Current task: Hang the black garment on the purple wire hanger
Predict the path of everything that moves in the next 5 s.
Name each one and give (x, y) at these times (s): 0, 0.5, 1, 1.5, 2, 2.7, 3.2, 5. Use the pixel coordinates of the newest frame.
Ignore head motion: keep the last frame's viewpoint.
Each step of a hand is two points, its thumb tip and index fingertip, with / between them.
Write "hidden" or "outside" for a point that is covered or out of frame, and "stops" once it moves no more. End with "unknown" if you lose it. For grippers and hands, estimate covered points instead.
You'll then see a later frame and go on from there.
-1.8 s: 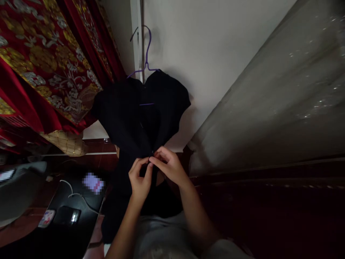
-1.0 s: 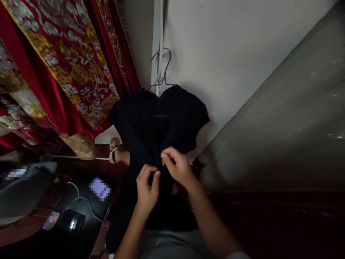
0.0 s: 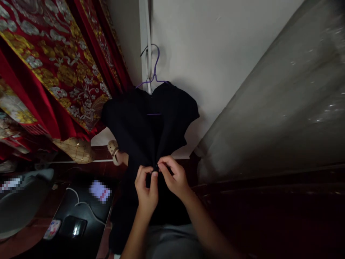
black garment: (147, 153) (146, 149) (151, 149) (158, 149) (146, 154) (153, 152) (147, 152) (143, 157)
left hand: (153, 171)/(155, 171) (160, 175)/(162, 176) (166, 87)/(167, 93) (158, 99)/(158, 106) (147, 97)/(148, 102) (166, 99)/(161, 106) (97, 108)/(96, 115) (115, 141)/(112, 140)
right hand: (159, 163)/(157, 165) (164, 82)/(163, 86) (168, 92)/(167, 94) (165, 102)/(166, 104) (152, 110)/(153, 108) (159, 108)/(164, 110) (154, 149)/(161, 151) (161, 106)/(163, 108)

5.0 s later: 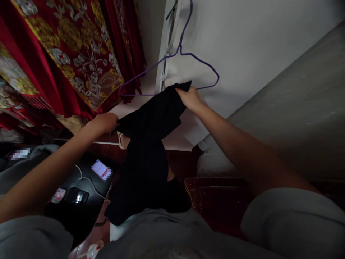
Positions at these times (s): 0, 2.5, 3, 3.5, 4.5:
black garment: (147, 144) (152, 144) (156, 133) (162, 122) (155, 134)
purple wire hanger: (178, 58) (131, 102) (151, 50) (166, 15) (172, 47)
left hand: (119, 125)/(116, 123) (123, 121)/(132, 108) (127, 92)/(128, 78) (148, 119)/(146, 111) (154, 134)/(150, 137)
right hand: (174, 90)/(176, 93) (184, 102)/(180, 95) (240, 35)/(224, 44) unknown

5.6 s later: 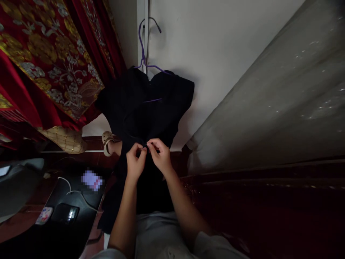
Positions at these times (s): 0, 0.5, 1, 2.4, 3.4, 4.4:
black garment: (141, 135) (144, 136) (145, 143) (144, 163) (143, 148) (136, 151)
left hand: (145, 147)/(145, 151) (162, 154)/(159, 160) (150, 76)/(145, 82) (141, 125)/(139, 138) (118, 121)/(122, 114) (106, 119)/(107, 122)
right hand: (148, 143)/(147, 143) (148, 58)/(147, 63) (149, 78)/(145, 79) (140, 123)/(146, 122) (162, 101)/(172, 101) (159, 104)/(162, 104)

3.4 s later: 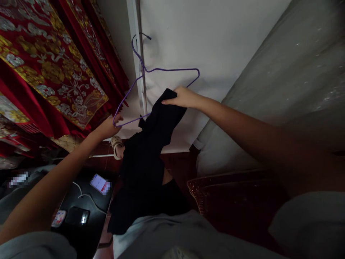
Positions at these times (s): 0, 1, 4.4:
black garment: (146, 151) (139, 154) (151, 129)
purple wire hanger: (146, 75) (143, 76) (119, 70)
left hand: (121, 127)/(124, 120) (110, 126)/(110, 128) (125, 87)/(125, 84)
right hand: (161, 105)/(171, 104) (158, 108)/(161, 108) (191, 17)/(190, 44)

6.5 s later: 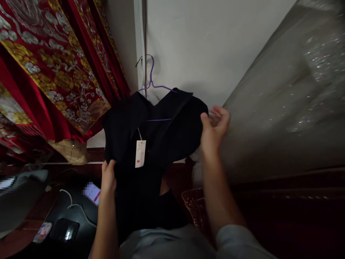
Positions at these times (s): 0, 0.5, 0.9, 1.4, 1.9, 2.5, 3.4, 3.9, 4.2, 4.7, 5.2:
black garment: (148, 162) (133, 155) (147, 155) (143, 153) (144, 152) (149, 154) (147, 159) (137, 177) (146, 169) (144, 175) (141, 168)
purple wire hanger: (151, 86) (151, 86) (151, 86) (151, 86) (151, 86) (151, 86) (151, 86) (151, 86) (151, 86) (151, 86) (160, 85)
left hand: (117, 159)/(115, 159) (112, 166)/(107, 164) (155, 172)/(153, 166) (152, 171)/(151, 166) (163, 178)/(156, 174) (159, 104)/(156, 100) unknown

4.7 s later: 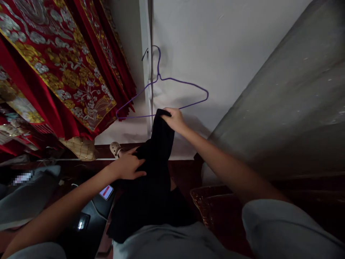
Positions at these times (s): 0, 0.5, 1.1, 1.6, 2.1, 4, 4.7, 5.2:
black garment: (151, 171) (148, 164) (158, 150) (163, 146) (164, 139) (161, 152) (152, 157) (155, 149)
purple wire hanger: (160, 82) (169, 77) (157, 80) (156, 77) (165, 59) (150, 81) stops
left hand: (145, 173)/(140, 167) (126, 124)/(129, 127) (128, 96)/(135, 93) (133, 99)/(134, 96) (133, 87)/(133, 85) (152, 140)/(153, 145) (147, 156)/(150, 157) (155, 159)/(155, 162)
right hand: (161, 116)/(160, 116) (178, 120)/(171, 117) (210, 91)/(210, 87) unknown

